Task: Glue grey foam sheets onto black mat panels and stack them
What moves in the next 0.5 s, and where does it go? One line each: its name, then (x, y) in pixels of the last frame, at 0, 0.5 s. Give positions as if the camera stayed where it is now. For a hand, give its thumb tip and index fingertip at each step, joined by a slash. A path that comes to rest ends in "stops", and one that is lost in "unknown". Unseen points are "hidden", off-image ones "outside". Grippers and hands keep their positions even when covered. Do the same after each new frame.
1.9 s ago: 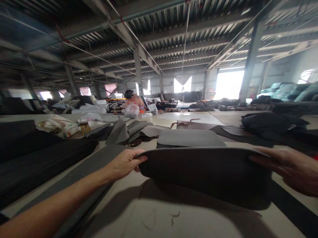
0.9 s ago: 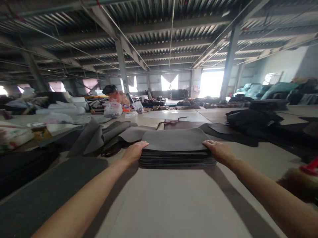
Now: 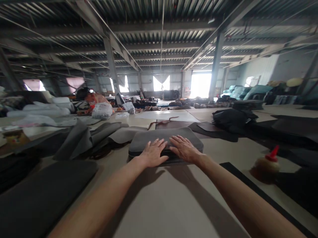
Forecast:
right hand: (171, 150)/(170, 141) (170, 157)/(171, 143)

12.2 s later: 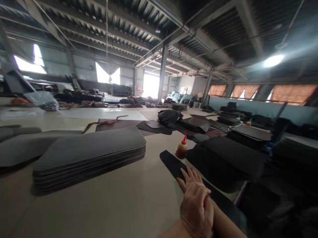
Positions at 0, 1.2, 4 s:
black rounded mat panel: (228, 155) (228, 155) outside
left hand: (206, 198)/(213, 196) (194, 189)/(200, 192) outside/(86, 233)
right hand: (179, 180)/(182, 169) (180, 183)/(179, 175) outside

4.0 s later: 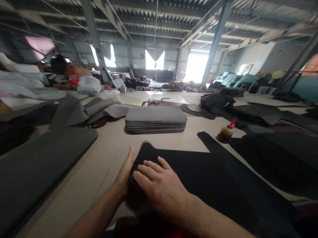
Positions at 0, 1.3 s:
black rounded mat panel: (191, 182) (160, 172)
left hand: (135, 149)/(151, 154) (129, 158)/(126, 157)
right hand: (138, 193)/(131, 177) (197, 174)/(194, 165)

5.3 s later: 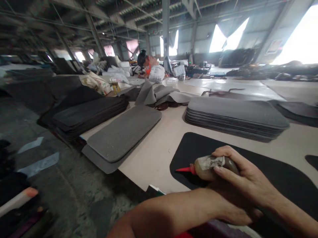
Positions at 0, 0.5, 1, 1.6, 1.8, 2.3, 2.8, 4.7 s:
glue bottle with red nozzle: (209, 168) (207, 168) (204, 165) (201, 147) (204, 138) (215, 131) (287, 149) hidden
right hand: (216, 165)/(214, 157) (213, 163)/(209, 157) (207, 157)/(202, 153) (205, 140)/(201, 137) (207, 131)/(204, 128) (218, 124)/(217, 122) (293, 140)/(289, 138) unknown

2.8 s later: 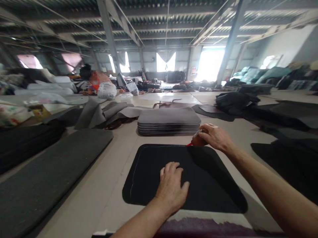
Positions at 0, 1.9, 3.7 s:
glue bottle with red nozzle: (200, 139) (301, 225) (158, 177)
left hand: (187, 183)/(185, 172) (183, 183)/(175, 163) unknown
right hand: (200, 132)/(199, 131) outside/(312, 211) (166, 173)/(162, 168)

